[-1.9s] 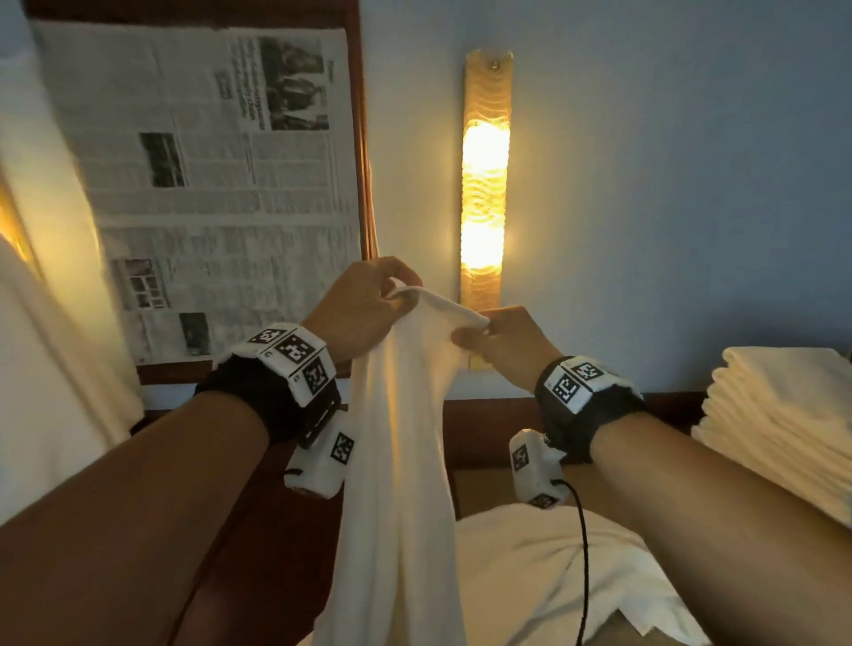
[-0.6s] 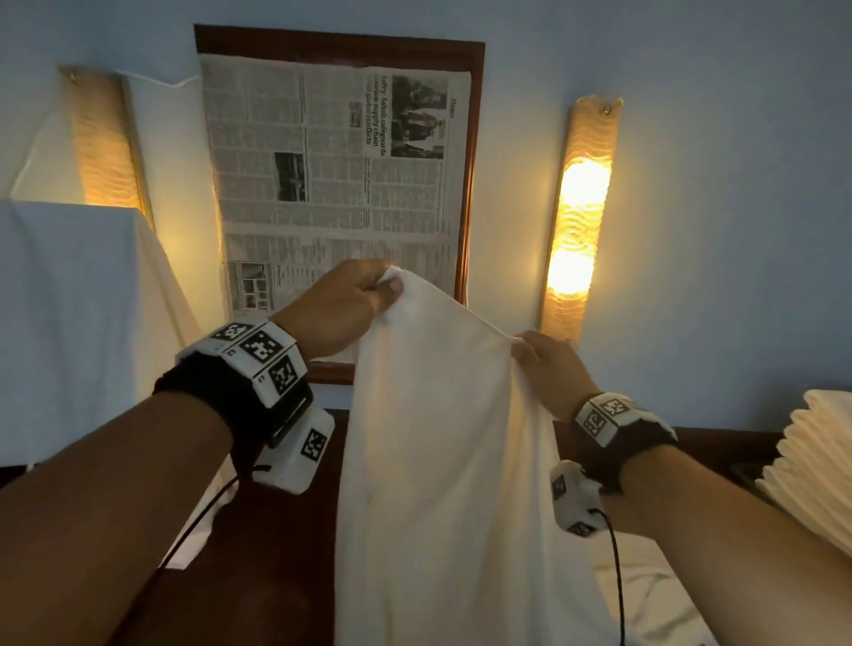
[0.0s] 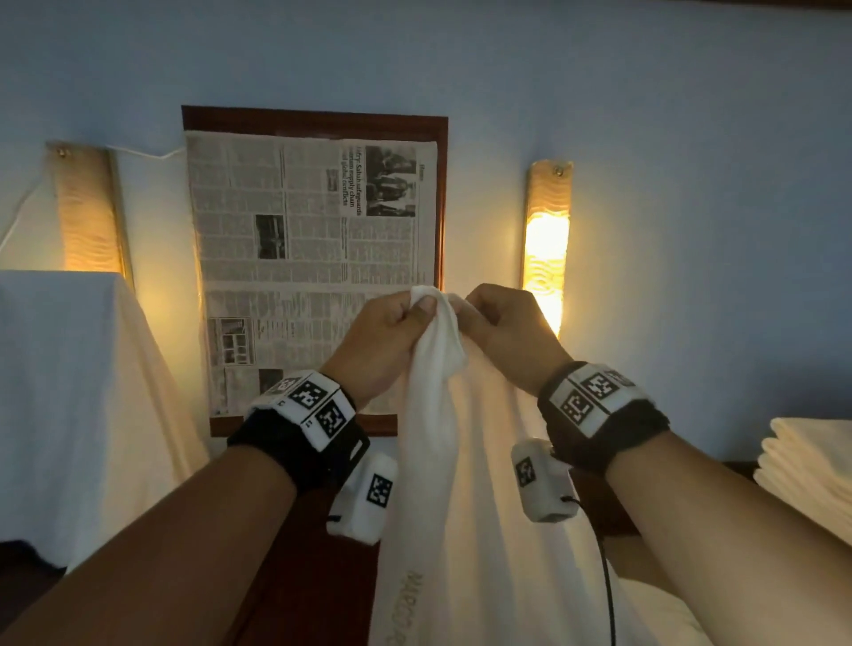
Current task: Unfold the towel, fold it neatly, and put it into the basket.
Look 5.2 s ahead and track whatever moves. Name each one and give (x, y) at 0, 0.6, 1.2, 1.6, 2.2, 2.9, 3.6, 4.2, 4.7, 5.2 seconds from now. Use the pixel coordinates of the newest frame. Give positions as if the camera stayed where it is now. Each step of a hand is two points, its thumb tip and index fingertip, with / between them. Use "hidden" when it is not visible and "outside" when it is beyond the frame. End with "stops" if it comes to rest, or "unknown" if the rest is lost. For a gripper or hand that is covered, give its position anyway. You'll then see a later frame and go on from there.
white towel with gold lettering: (473, 493) (441, 525) (419, 640) (473, 634) (538, 595) (437, 600) outside outside outside outside
left hand: (429, 295)/(445, 319) (379, 311)/(405, 328) (404, 356)/(427, 382) (422, 321)/(448, 356) (516, 358)/(527, 366) (396, 322)/(412, 352) (236, 358)/(271, 378) (46, 374)/(46, 407) outside (49, 381)/outside
right hand: (448, 304)/(461, 325) (495, 366)/(478, 371) (442, 357)/(452, 389) (541, 474)/(557, 514) (530, 332)/(535, 360) (524, 452)/(522, 483) (256, 336)/(304, 375) (311, 500)/(284, 494) (108, 417)/(162, 439) (372, 507)/(361, 532)

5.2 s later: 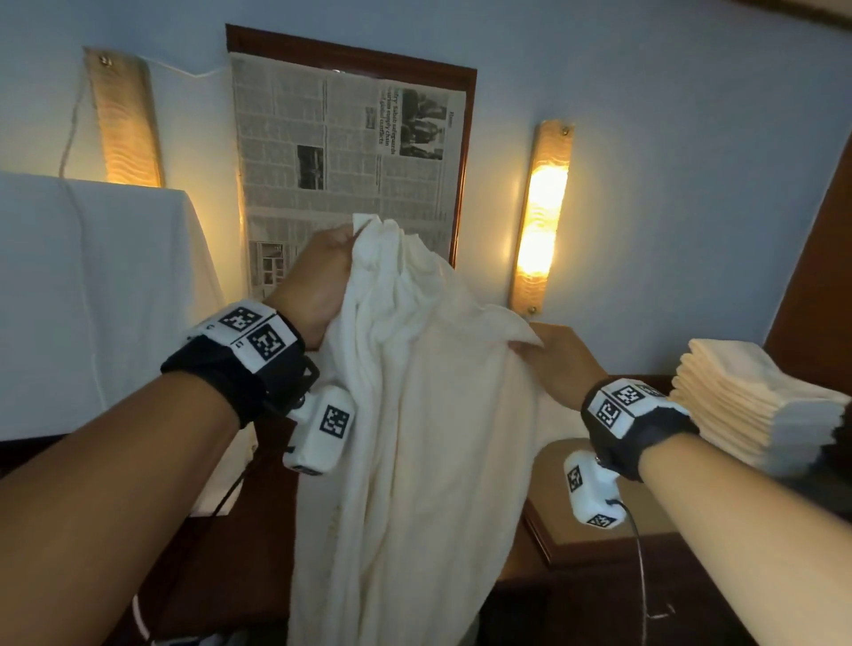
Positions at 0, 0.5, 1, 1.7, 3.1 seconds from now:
white towel with gold lettering: (419, 433) (436, 413) (415, 412) (385, 375) (453, 342)
left hand: (385, 243)/(405, 267) (425, 230)/(449, 246) (412, 211)/(427, 222) (375, 134)/(398, 157) (472, 126)/(471, 170)
right hand: (513, 336)/(503, 352) (467, 245)/(478, 270) (533, 336)/(530, 346) (444, 124)/(437, 136) (466, 130)/(473, 135)

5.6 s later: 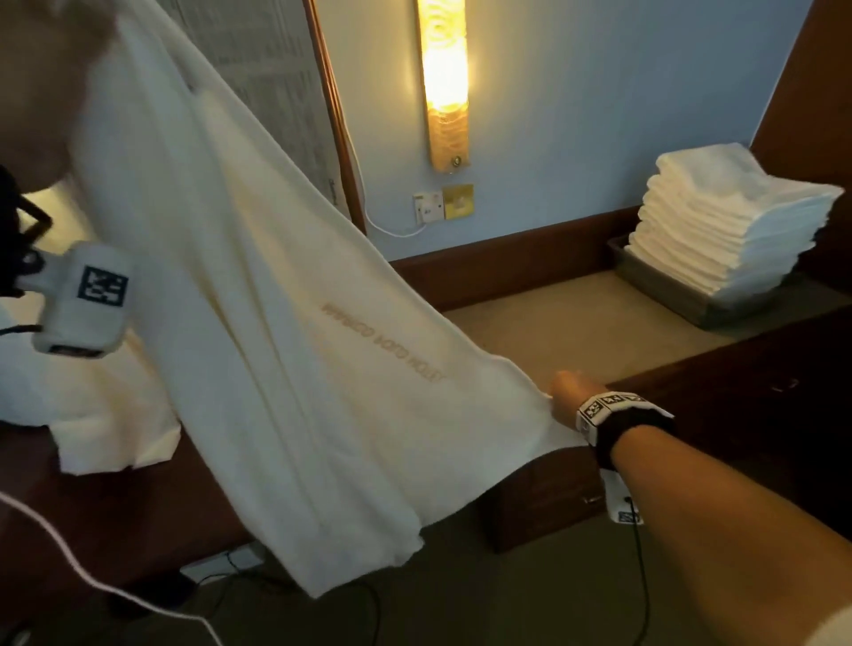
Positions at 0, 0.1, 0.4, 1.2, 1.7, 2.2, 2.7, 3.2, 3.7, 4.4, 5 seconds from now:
white towel with gold lettering: hidden (311, 357) (331, 378) (385, 359) (351, 352) (410, 398) (295, 359) (250, 306) (298, 302) (338, 273) (301, 299)

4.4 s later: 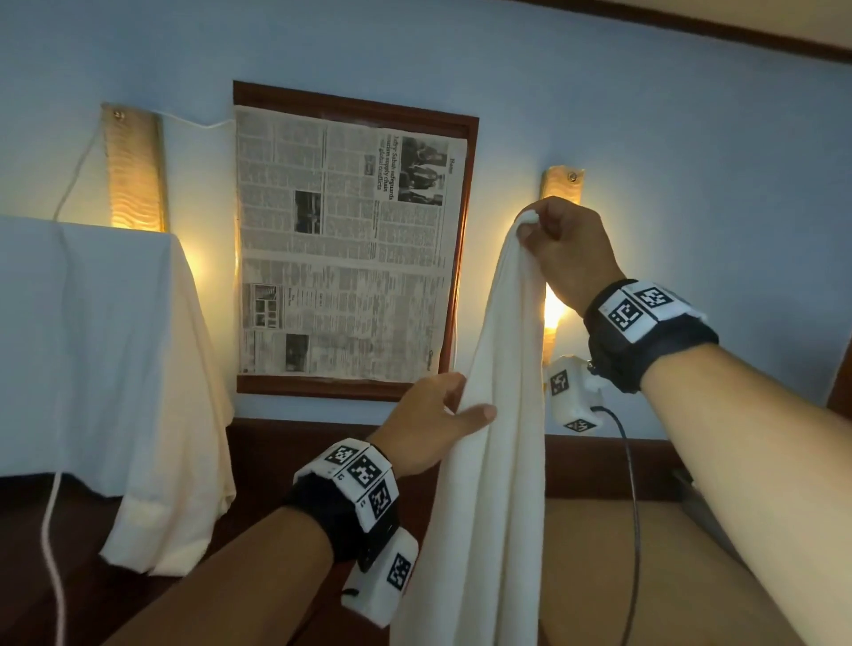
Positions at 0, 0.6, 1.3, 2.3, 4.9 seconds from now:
white towel with gold lettering: (490, 466) (452, 477) (352, 508) outside (352, 556)
left hand: (492, 408)/(490, 399) (410, 371)/(406, 400) (328, 435)/(324, 447) (135, 438)/(136, 434) unknown
right hand: (524, 219)/(518, 217) (524, 254)/(524, 258) (406, 303)/(401, 302) (482, 497)/(486, 485) (491, 447)/(490, 441)

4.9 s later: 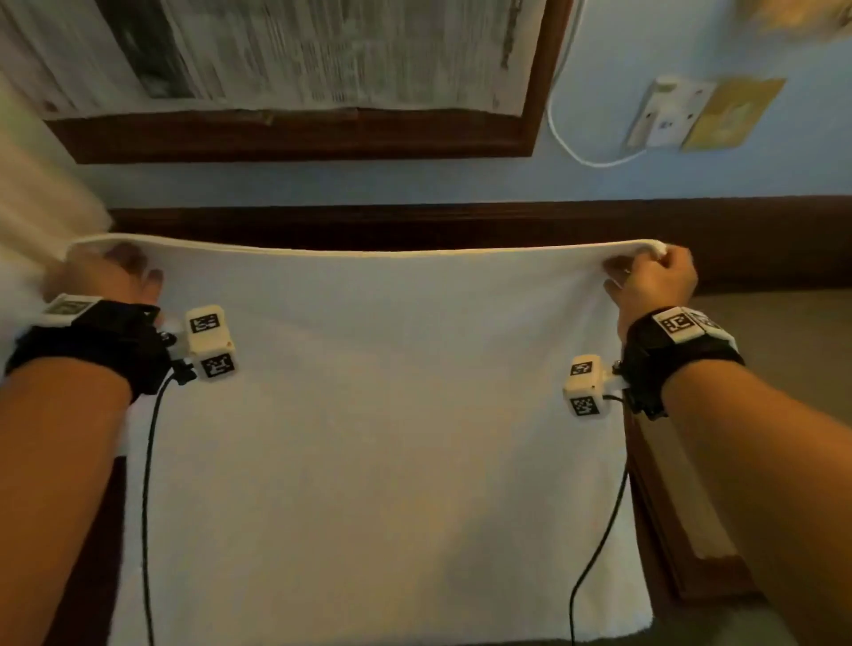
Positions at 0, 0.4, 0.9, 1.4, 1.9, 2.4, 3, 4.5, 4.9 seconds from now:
white towel with gold lettering: (379, 446) (393, 468) (392, 454) (387, 459) (382, 457) (388, 411) (383, 453) (366, 457) (372, 463)
right hand: (642, 256)/(645, 243) (501, 446)/(512, 399) (486, 371)/(498, 328) (498, 472)/(506, 423) (494, 519)/(515, 436) (492, 447)/(511, 383) (485, 616)/(500, 534) (536, 525)/(547, 463) (544, 631)/(572, 575)

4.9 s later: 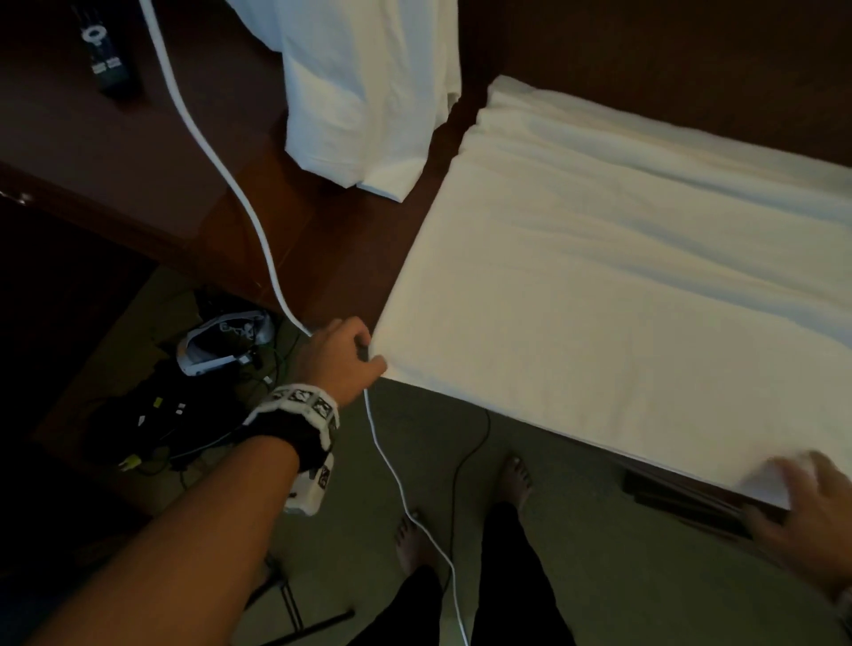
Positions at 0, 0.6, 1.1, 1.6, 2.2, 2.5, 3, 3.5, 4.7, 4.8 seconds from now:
white towel with gold lettering: (632, 286) (634, 296) (651, 294) (667, 312) (661, 333) (653, 298) (646, 265) (641, 281) (631, 280) (622, 276)
left hand: (385, 362)/(368, 346) (408, 397)/(479, 357) (445, 367)/(461, 347) (428, 378)/(439, 372) (411, 330)/(426, 351) (449, 246)/(460, 250) (480, 195)/(485, 202) (516, 344)/(503, 287) (496, 316)/(466, 274) (518, 323)/(492, 277)
right hand: (731, 515)/(770, 491) (692, 510)/(678, 438) (808, 509)/(779, 477) outside/(844, 562) outside outside outside (725, 406)/(766, 371) (625, 364)/(650, 324) (624, 362)/(647, 321)

